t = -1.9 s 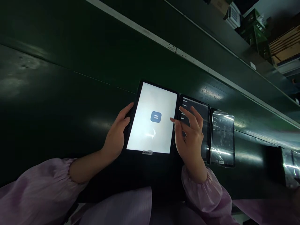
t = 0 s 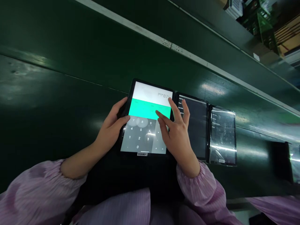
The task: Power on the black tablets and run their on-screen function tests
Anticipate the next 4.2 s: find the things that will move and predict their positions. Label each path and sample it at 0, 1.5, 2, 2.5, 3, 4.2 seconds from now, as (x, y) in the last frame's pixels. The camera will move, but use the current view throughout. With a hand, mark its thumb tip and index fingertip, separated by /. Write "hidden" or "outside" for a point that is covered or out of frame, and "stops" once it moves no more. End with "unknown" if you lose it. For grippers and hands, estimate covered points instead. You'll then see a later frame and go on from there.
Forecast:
black tablet with barcode label: (148, 117) (145, 121) (145, 120) (145, 119) (143, 119) (154, 128)
left hand: (130, 114)/(126, 99) (134, 100)/(131, 87) (138, 93)/(136, 78) (139, 87)/(138, 78) (130, 88)/(136, 76) (154, 93)/(158, 84)
right hand: (163, 117)/(157, 112) (228, 129)/(221, 122) unknown

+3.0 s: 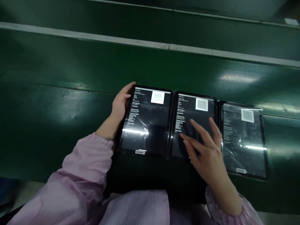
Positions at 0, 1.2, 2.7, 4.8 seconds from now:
black tablet with barcode label: (146, 121) (146, 127) (145, 126) (207, 144)
black tablet with barcode label: (195, 127) (195, 127) (195, 127) (258, 136)
black tablet with plastic film: (244, 141) (244, 141) (244, 141) outside
left hand: (130, 94)/(135, 83) (151, 95)/(153, 86) (140, 89)/(140, 81) (210, 149)/(206, 136)
right hand: (186, 140)/(180, 136) (280, 131)/(258, 123) (219, 122)/(206, 116) outside

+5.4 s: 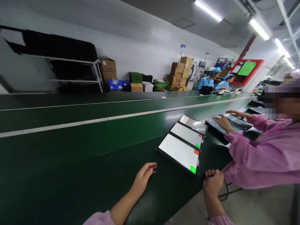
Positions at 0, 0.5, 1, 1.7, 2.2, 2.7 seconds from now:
left hand: (155, 166)/(158, 166) outside outside unknown
right hand: (219, 166)/(213, 173) outside/(120, 222) outside outside unknown

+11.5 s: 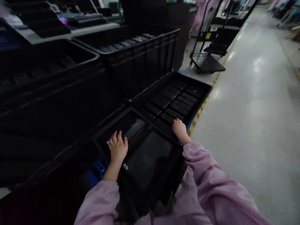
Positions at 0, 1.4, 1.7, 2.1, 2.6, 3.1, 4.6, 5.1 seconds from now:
black tablet with lock-screen clock: (170, 122) (185, 93) (181, 142) (201, 178) (158, 221) (159, 212) (226, 118) (175, 107)
left hand: (123, 136)/(121, 130) (129, 130)/(126, 124) (138, 161)/(125, 135) outside (126, 199)/(130, 173) (133, 199)/(134, 175) (144, 172)/(146, 172) (141, 173)/(147, 175)
right hand: (168, 125)/(171, 123) (208, 79)/(207, 85) (220, 142)/(215, 139) (246, 160)/(231, 143) (218, 186)/(197, 149) (206, 172)/(190, 143) (254, 122)/(275, 109) (183, 102)/(185, 94)

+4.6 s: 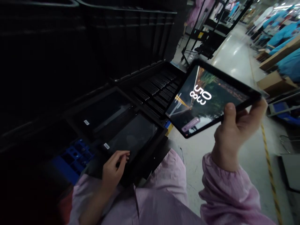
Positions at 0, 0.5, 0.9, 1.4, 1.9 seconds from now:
black tablet with lock-screen clock: (209, 99) (164, 93) (154, 99) (151, 108) (151, 107)
right hand: (229, 101)/(244, 91) (172, 89)/(175, 81) (157, 96)/(157, 90) (152, 110)/(153, 107) (152, 110)/(153, 109)

